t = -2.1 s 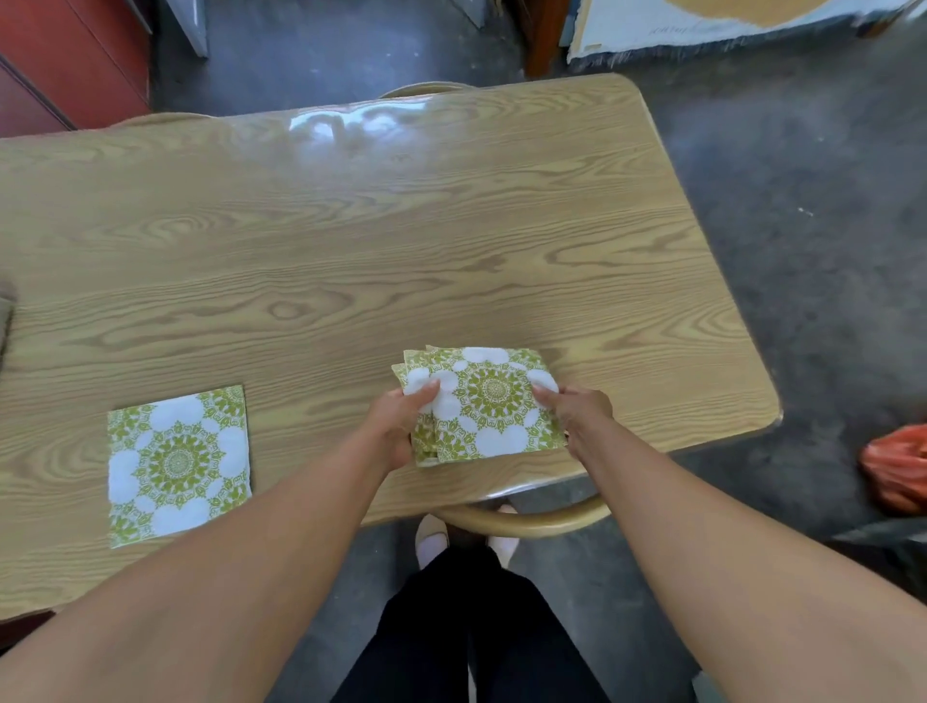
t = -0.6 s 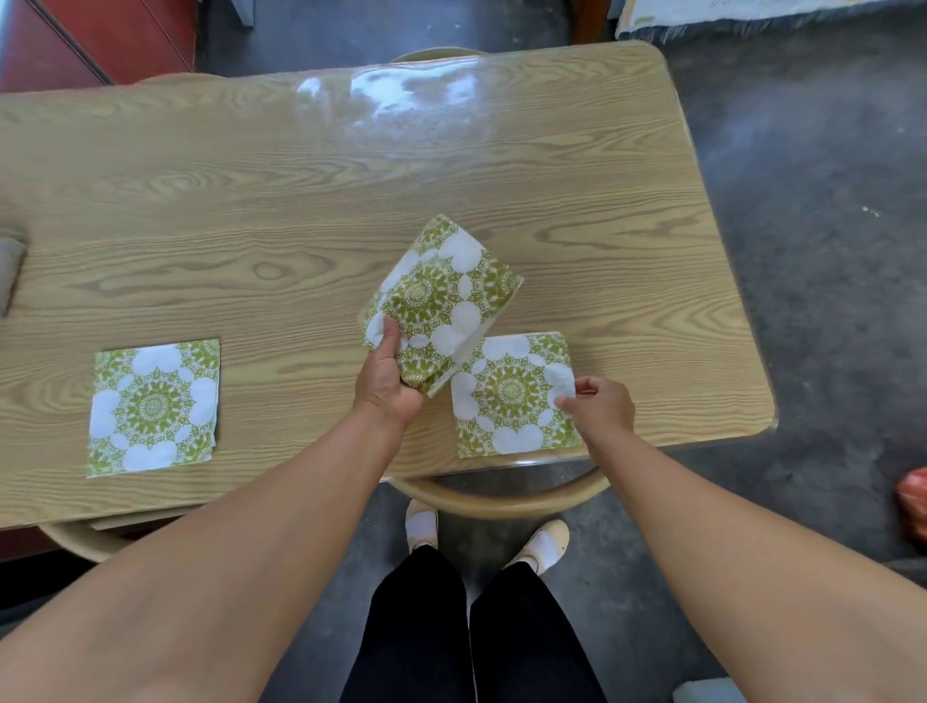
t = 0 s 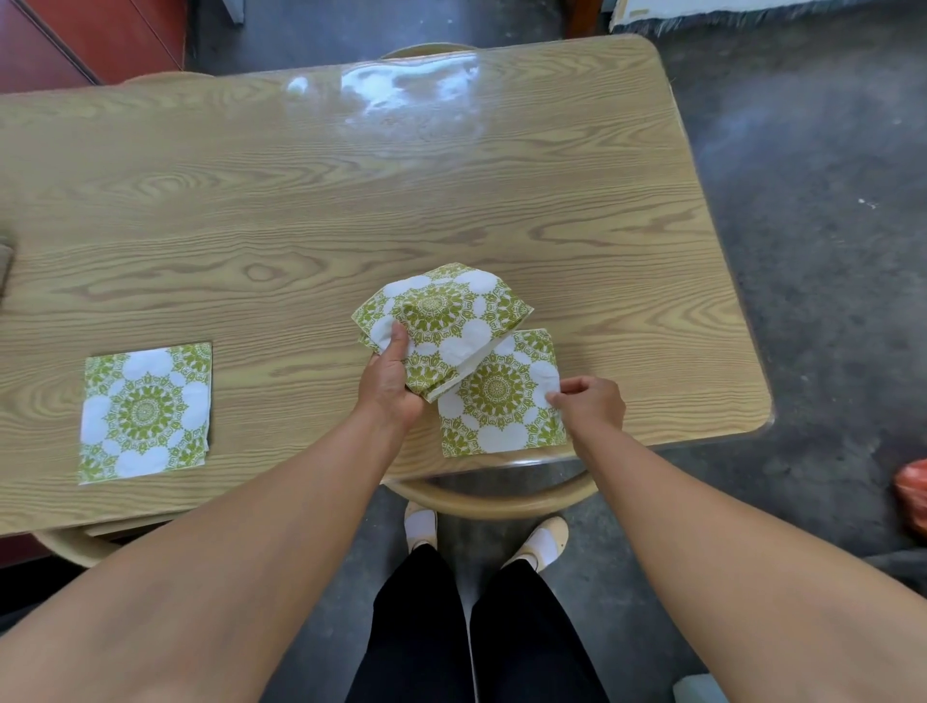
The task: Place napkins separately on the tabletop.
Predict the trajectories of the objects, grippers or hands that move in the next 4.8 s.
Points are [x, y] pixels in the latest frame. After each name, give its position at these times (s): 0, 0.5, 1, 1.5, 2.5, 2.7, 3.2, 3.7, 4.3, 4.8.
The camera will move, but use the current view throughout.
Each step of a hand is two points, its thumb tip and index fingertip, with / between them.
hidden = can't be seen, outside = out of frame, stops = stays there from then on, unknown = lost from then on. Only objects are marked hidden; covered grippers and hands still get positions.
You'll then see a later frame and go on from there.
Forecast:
green and white patterned napkin: [440, 319] [445, 321] [475, 318] [619, 351] [710, 259] [709, 238] [704, 170] [708, 75] [593, 26] [535, 12]
left hand: [411, 322]/[421, 321] [414, 321]/[425, 321] [443, 316]/[453, 320] [592, 336]/[582, 340] [670, 254]/[658, 270] [667, 240]/[654, 248] [691, 184]/[674, 185] [718, 58]/[652, 134] [588, 22]/[568, 71] [534, 35]/[531, 69]
right hand: [546, 392]/[554, 388] [557, 392]/[568, 386] [568, 371]/[560, 376] [706, 311]/[650, 340] [751, 246]/[740, 234] [746, 220]/[737, 209] [731, 145]/[720, 140] [730, 47]/[719, 42] outside outside

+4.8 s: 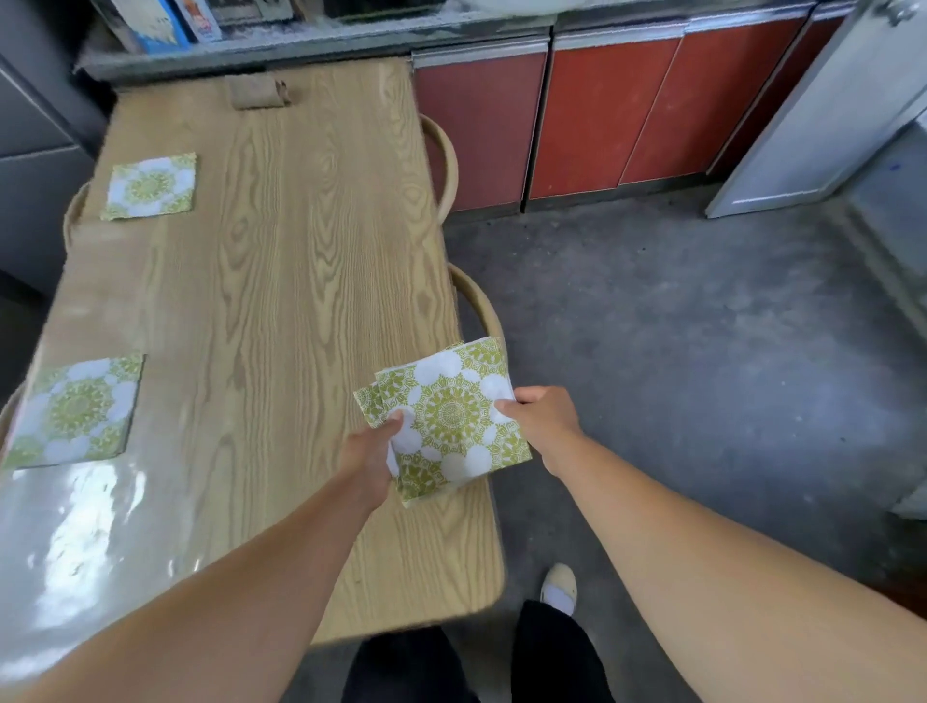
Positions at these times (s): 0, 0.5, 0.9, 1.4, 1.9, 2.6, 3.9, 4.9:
green and white patterned napkin: hidden hidden hidden hidden [396, 334] [393, 352] stops
green and white patterned napkin: [450, 415] [468, 379] [430, 342] [404, 312] [393, 307] [388, 316] [363, 292] [370, 291]
left hand: [405, 411]/[403, 422] [424, 395]/[425, 392] [391, 358]/[388, 373] [386, 374]/[381, 369] [387, 355]/[370, 366] [385, 376]/[376, 392] [390, 382]/[384, 396] [353, 310]/[351, 331]
right hand: [498, 403]/[502, 400] [507, 355]/[505, 354] [456, 308]/[457, 303] [414, 281]/[413, 270] [401, 278]/[398, 274] [384, 279]/[386, 283] [388, 262]/[381, 269] [368, 255]/[369, 262]

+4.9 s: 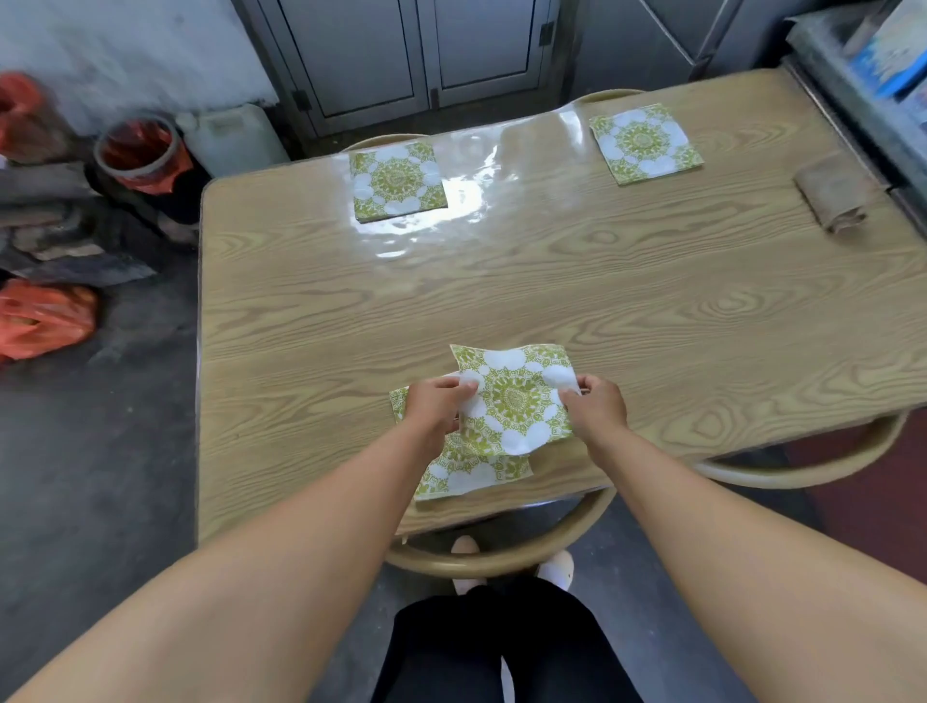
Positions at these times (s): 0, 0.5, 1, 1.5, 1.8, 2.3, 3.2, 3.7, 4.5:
green and white patterned napkin: [514, 397] [591, 384] [731, 383] [777, 359] [782, 353] [787, 354] [791, 355] [788, 349] [780, 351]
left hand: [476, 384]/[463, 384] [544, 375]/[535, 379] [676, 375]/[676, 377] [719, 360]/[711, 355] [725, 364]/[723, 359] [740, 369]/[726, 364] [742, 375]/[735, 368] [738, 368]/[730, 363] [723, 357]/[723, 359]
right hand: [564, 387]/[557, 389] [648, 379]/[649, 382] [788, 379]/[791, 379] [841, 354]/[845, 351] [837, 343]/[849, 340] [845, 341]/[845, 341] [834, 347]/[849, 346] [831, 341]/[849, 339] [827, 342]/[843, 338]

